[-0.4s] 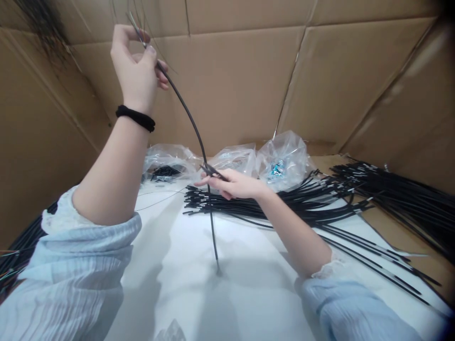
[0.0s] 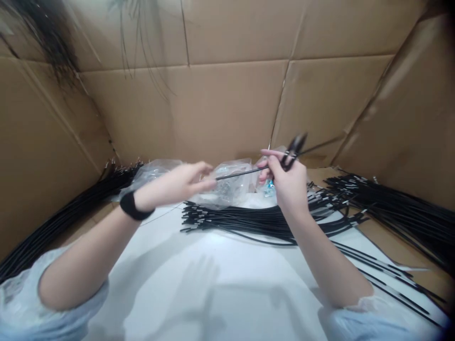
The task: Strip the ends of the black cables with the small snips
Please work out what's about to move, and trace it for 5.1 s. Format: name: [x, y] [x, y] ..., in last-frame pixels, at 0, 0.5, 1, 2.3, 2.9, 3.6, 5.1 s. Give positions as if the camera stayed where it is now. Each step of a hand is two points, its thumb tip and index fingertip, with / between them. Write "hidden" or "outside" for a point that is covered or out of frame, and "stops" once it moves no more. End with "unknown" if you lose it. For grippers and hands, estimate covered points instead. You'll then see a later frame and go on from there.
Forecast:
small black snips: [293, 152] [308, 223] [233, 191] [222, 174] [228, 172] hidden [222, 174]
single black cable: [267, 168] [284, 237] [268, 238] [246, 234] [243, 234] [242, 237] [245, 247]
left hand: [216, 181]/[216, 172] [225, 212]/[224, 219] [215, 200]/[215, 187] [206, 188]/[203, 195] [210, 183]/[208, 184] [208, 183]/[206, 184] [199, 183]/[197, 191]
right hand: [268, 155]/[261, 152] [297, 223]/[291, 223] [219, 205]/[221, 205] [205, 179]/[208, 186] [207, 179]/[210, 185] unknown

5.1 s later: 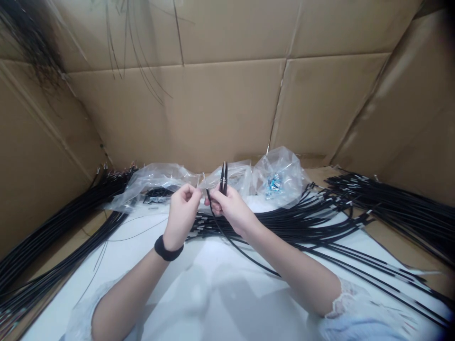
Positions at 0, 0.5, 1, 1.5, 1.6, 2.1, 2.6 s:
small black snips: [224, 180] [221, 181] [229, 182] [234, 164] [239, 169] [232, 182] [223, 185]
single black cable: [252, 260] [257, 255] [255, 258] [264, 267] [264, 270] [265, 277] [261, 278]
left hand: [199, 190]/[196, 198] [203, 193]/[203, 196] [203, 190]/[201, 196] [223, 192]/[221, 194] [222, 191]/[218, 197] [224, 196]/[215, 201] [216, 192]/[217, 191]
right hand: [209, 192]/[216, 194] [209, 190]/[214, 194] [216, 189]/[219, 194] [229, 167]/[231, 182] [241, 162]/[241, 184] [230, 181]/[245, 195] [219, 184]/[229, 196]

